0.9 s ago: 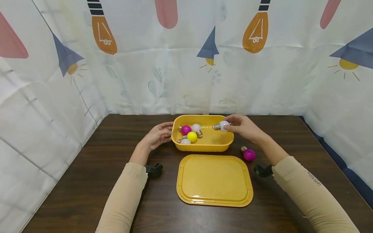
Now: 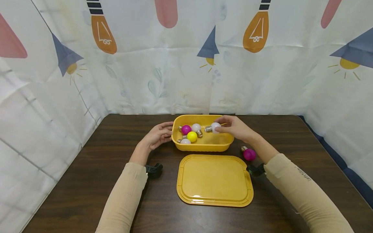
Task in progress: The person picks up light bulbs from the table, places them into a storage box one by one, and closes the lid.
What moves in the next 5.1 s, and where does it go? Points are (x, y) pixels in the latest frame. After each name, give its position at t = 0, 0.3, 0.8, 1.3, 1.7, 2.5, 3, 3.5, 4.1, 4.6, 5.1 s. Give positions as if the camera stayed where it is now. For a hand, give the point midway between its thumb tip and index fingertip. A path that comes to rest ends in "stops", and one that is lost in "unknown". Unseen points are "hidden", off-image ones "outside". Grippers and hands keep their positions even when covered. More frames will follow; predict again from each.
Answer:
white light bulb: (214, 128) (212, 129) (208, 131) (206, 132) (205, 133) (202, 136) (201, 138) (200, 139) (203, 142) stops
right hand: (209, 126) (207, 128) (202, 130) (200, 131) (199, 133) (195, 136) (194, 137) (194, 138) (198, 133) (203, 130) (212, 129)

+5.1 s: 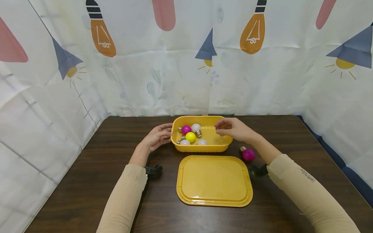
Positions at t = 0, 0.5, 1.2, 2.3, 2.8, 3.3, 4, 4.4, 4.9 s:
right hand: (210, 130) (220, 130) (231, 129) (243, 142) (244, 149) (242, 153) (244, 148) stops

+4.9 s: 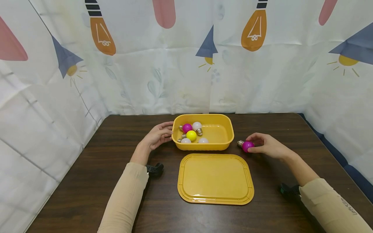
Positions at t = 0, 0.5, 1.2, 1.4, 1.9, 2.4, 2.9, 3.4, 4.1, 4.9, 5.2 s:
magenta light bulb: (247, 146) (248, 142) (249, 135) (249, 132) (248, 127) (243, 124) (237, 123) (228, 123) (223, 124) (218, 123) (216, 123)
right hand: (243, 146) (244, 142) (245, 134) (246, 132) (245, 126) (240, 123) (233, 122) (224, 123) (219, 123) (213, 123) (211, 122)

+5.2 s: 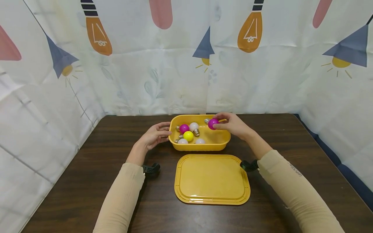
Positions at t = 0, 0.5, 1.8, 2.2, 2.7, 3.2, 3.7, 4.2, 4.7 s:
magenta light bulb: (213, 124) (210, 123) (205, 125) (204, 127) (203, 129) (203, 130) (204, 130) stops
right hand: (208, 123) (205, 122) (200, 124) (198, 127) (198, 129) (197, 128) (199, 126) (202, 124) (208, 123)

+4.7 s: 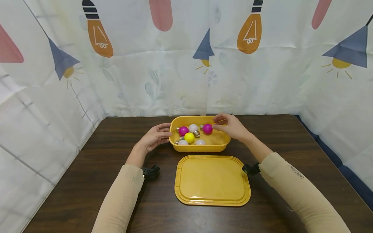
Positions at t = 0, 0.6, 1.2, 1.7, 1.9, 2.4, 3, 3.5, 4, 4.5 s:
left hand: (165, 129) (162, 130) (159, 137) (158, 143) (159, 145) (160, 150) (162, 156) (162, 159) (165, 161) (168, 166)
right hand: (208, 123) (217, 125) (229, 128) (233, 134) (234, 138) (239, 147) (244, 152) (246, 157) (243, 160) (241, 162)

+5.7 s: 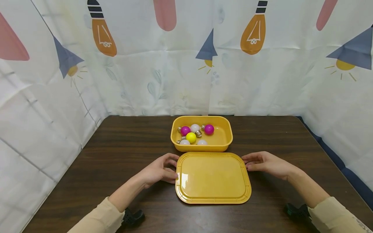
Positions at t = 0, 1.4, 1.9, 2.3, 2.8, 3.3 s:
yellow plastic box lid: (213, 177) (213, 174) (212, 170) (212, 168) (213, 166) (215, 165)
right hand: (241, 164) (240, 165) (244, 167) (246, 168) (251, 167) (253, 165)

